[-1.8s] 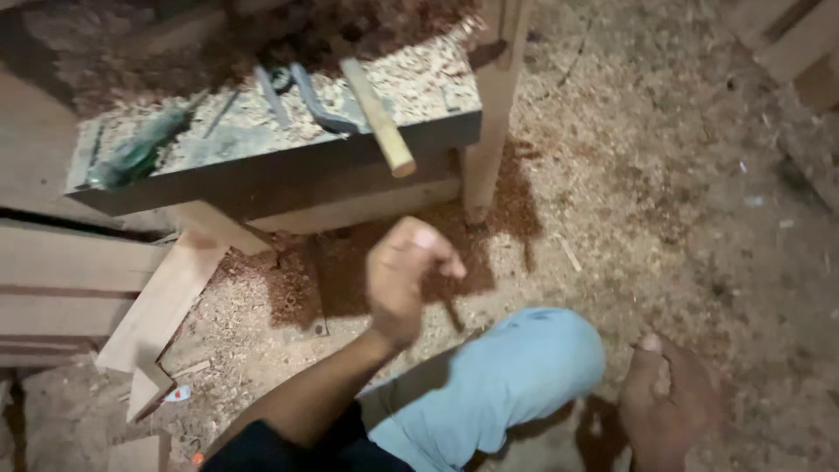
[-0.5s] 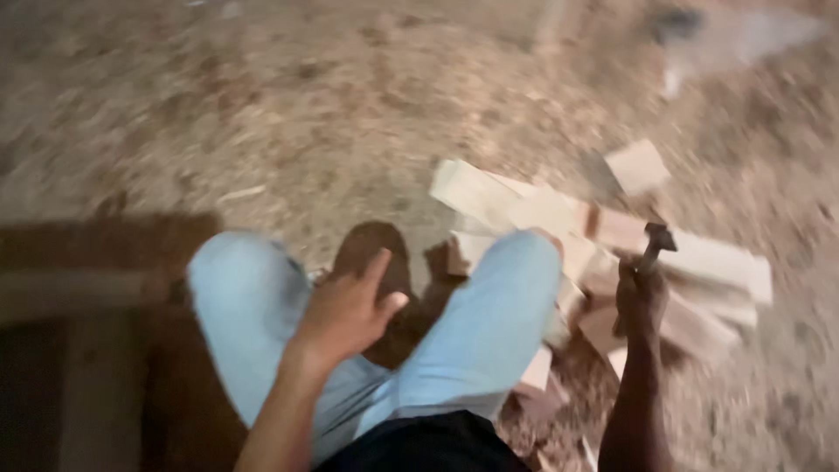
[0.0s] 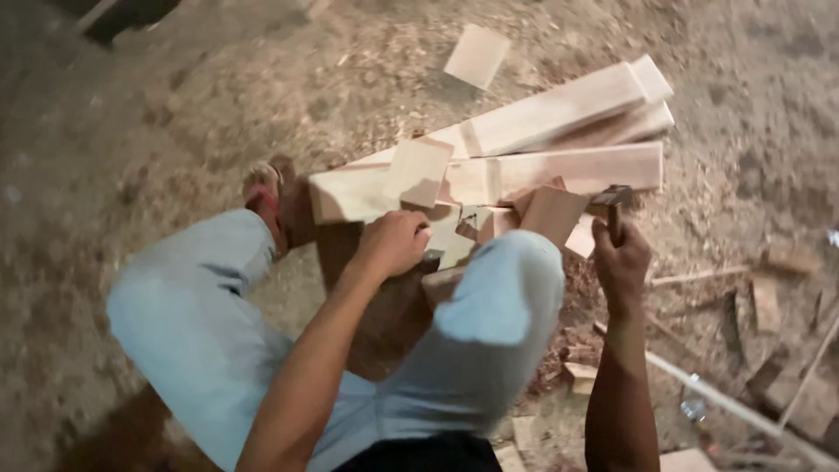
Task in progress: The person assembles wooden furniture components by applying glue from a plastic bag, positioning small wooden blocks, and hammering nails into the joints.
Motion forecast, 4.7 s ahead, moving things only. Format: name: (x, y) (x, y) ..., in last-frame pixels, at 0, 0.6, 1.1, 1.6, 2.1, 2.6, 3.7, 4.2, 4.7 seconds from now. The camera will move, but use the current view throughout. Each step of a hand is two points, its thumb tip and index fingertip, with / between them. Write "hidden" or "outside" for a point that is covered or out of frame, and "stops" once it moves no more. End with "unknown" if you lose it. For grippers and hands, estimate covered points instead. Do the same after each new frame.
hammer with wooden handle: (613, 216) (538, 301) (452, 422) (482, 277) (508, 252) (517, 240) (456, 277) (441, 299) (424, 322)
long notched wooden plank: (511, 126) (511, 126) (511, 126) (480, 132) (485, 149) (478, 149) (345, 54) stops
flat square wooden panel: (417, 172) (417, 172) (423, 202) (419, 231) stops
left hand: (430, 229)/(426, 223) (425, 220)/(449, 149) (437, 216)/(461, 176) (460, 150)/(439, 109) (452, 167)/(447, 155) (458, 150)/(446, 143) (345, 10)/outside outside outside
right hand: (600, 220)/(609, 241) (522, 300)/(523, 328) (429, 414)/(414, 444) (465, 276)/(471, 294) (494, 255)/(499, 269) (503, 241)/(508, 255) (440, 301)/(456, 305) unknown

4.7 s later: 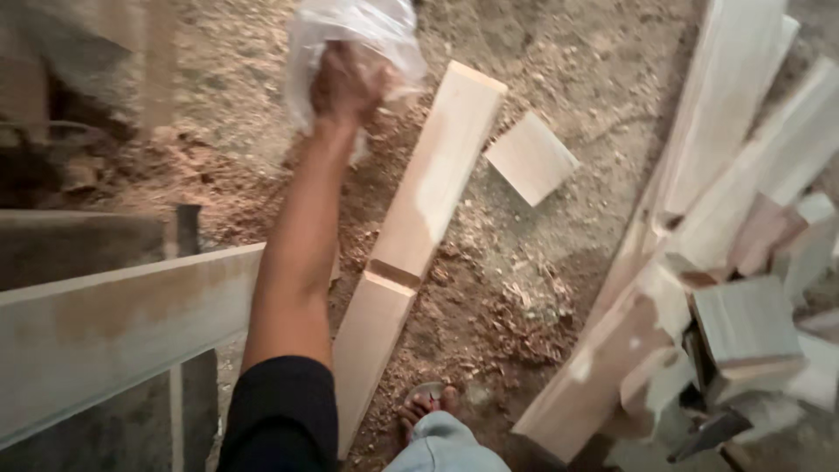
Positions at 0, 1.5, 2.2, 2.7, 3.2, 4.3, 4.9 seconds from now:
hammer with wooden handle: (725, 443) (588, 269) stops
long notched wooden plank: (397, 262) (397, 262) (397, 262) (397, 262) (397, 262) (395, 271) (387, 322)
clear plastic bag: (357, 52) (334, 146) (335, 156) (380, 159) hidden (355, 227) (355, 227)
small square beveled wooden block: (742, 419) (742, 419) (742, 419) (742, 419) (703, 443) (512, 301) (526, 281)
flat square wooden panel: (655, 387) hidden (701, 352) (756, 341) stops
left hand: (369, 62)/(355, 52) (312, 138)/(302, 139) (309, 146)/(303, 154) (345, 175)/(341, 184) unknown
right hand: (715, 446)/(733, 448) (642, 394)/(651, 345) (667, 404)/(641, 348) outside (690, 457)/(713, 418) (514, 315)/(504, 280) (546, 273)/(519, 261)

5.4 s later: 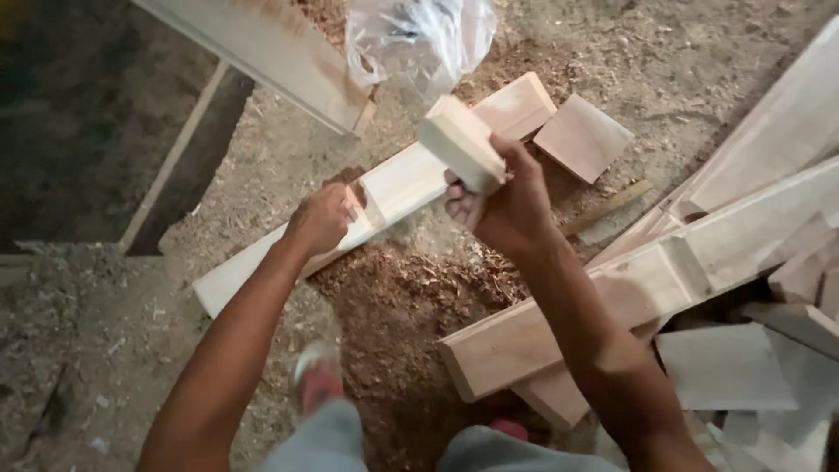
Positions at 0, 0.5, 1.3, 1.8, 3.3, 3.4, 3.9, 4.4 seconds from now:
long notched wooden plank: (682, 266) (682, 266) (682, 266) (682, 266) (682, 266) (682, 266) (682, 266) (668, 283)
small square beveled wooden block: (461, 144) (448, 145) (345, 214) (349, 184) (361, 217) stops
small metal nails: hidden hidden hidden hidden hidden hidden (426, 292) (500, 303)
left hand: (345, 210)/(348, 204) (346, 201)/(349, 197) (296, 165)/(318, 171) (395, 215)/(390, 220) (301, 228)/(307, 232) (336, 268)/(342, 273) (428, 296)/(429, 304) (514, 396)/(518, 316)
right hand: (495, 134)/(447, 141) (457, 170)/(453, 158) (362, 248)/(366, 198) (425, 208)/(433, 186) (588, 275)/(697, 290) (583, 279)/(665, 279) (425, 318)/(429, 292) (571, 305)/(563, 300)

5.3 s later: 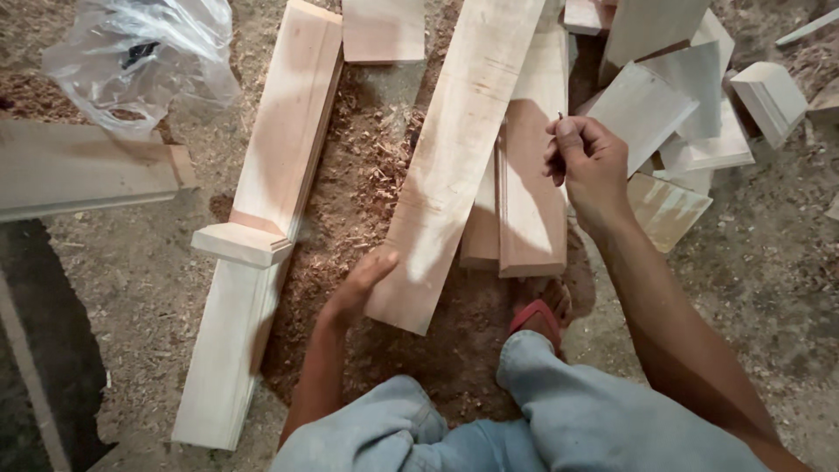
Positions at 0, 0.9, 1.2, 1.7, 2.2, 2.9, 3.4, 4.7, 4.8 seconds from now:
long notched wooden plank: (465, 125) (436, 160) (412, 176) (200, 244) (230, 219) (245, 202) (245, 205) (214, 233) (214, 233)
small metal nails: (561, 119) hidden hidden hidden (418, 163) (396, 175) hidden (359, 264) (360, 262)
left hand: (390, 256)/(401, 248) (355, 309)/(376, 320) (316, 337)/(334, 328) (254, 309)/(157, 263) (260, 287)/(171, 246) (279, 262)/(175, 222) (277, 267)/(190, 220) (356, 270)/(356, 255) (360, 273)/(361, 261)
right hand: (564, 121)/(550, 135) (474, 100)/(462, 106) (442, 122)/(419, 126) (372, 149)/(358, 160) (422, 171)/(408, 179) (401, 182)/(388, 194) (388, 207)/(380, 216) (363, 270)/(382, 273) (360, 272)/(378, 279)

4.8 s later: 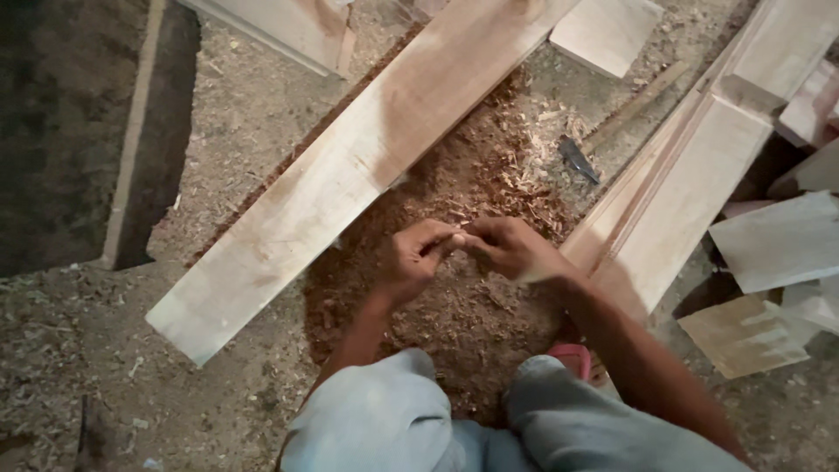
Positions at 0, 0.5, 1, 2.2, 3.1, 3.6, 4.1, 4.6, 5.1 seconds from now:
hammer with wooden handle: (610, 125) (592, 139) (511, 164) (343, 210) (347, 205) (328, 206) (322, 156) (342, 148) (281, 126)
small metal nails: (460, 232) (373, 204) (367, 163) hidden (383, 233) (367, 195) (353, 159) (339, 125) (343, 127)
left hand: (455, 242)/(460, 231) (392, 208)/(401, 210) (373, 162)/(371, 156) (368, 166)/(383, 160) (379, 211)/(394, 180) (375, 216)/(398, 193) (398, 201)/(399, 194) (350, 123)/(351, 119) (348, 127)/(346, 119)
right hand: (459, 241)/(466, 256) (580, 139)/(592, 114) (534, 190)/(533, 180) (443, 214)/(427, 181) (407, 236)/(411, 235) (404, 234)/(405, 232) (413, 198)/(422, 211) (425, 199)/(433, 203) (407, 169)/(401, 126)

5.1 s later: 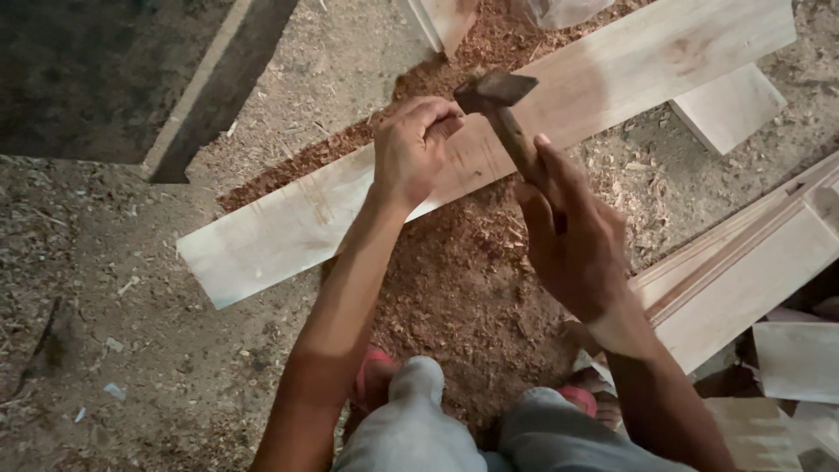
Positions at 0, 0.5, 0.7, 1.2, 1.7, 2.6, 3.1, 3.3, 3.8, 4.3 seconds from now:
hammer with wooden handle: (509, 128) (493, 129) (495, 123) (548, 154) (557, 202) (524, 181) (549, 167) (509, 178) (514, 174) (504, 164)
left hand: (453, 118)/(456, 111) (441, 127)/(458, 108) (444, 124)/(456, 111) (444, 107)/(442, 111) (439, 105)/(434, 109) (440, 104)/(440, 107) (444, 105)/(438, 111) (446, 107)/(436, 116) (454, 107)/(448, 106) (449, 106)/(439, 114)
right hand: (528, 190)/(541, 146) (511, 182)/(512, 138) (511, 185)/(514, 139) (554, 214)/(571, 170) (556, 251)/(578, 215) (541, 237)/(541, 202) (550, 231)/(557, 194) (540, 230)/(530, 203) (537, 231)/(531, 198) (534, 222)/(528, 197)

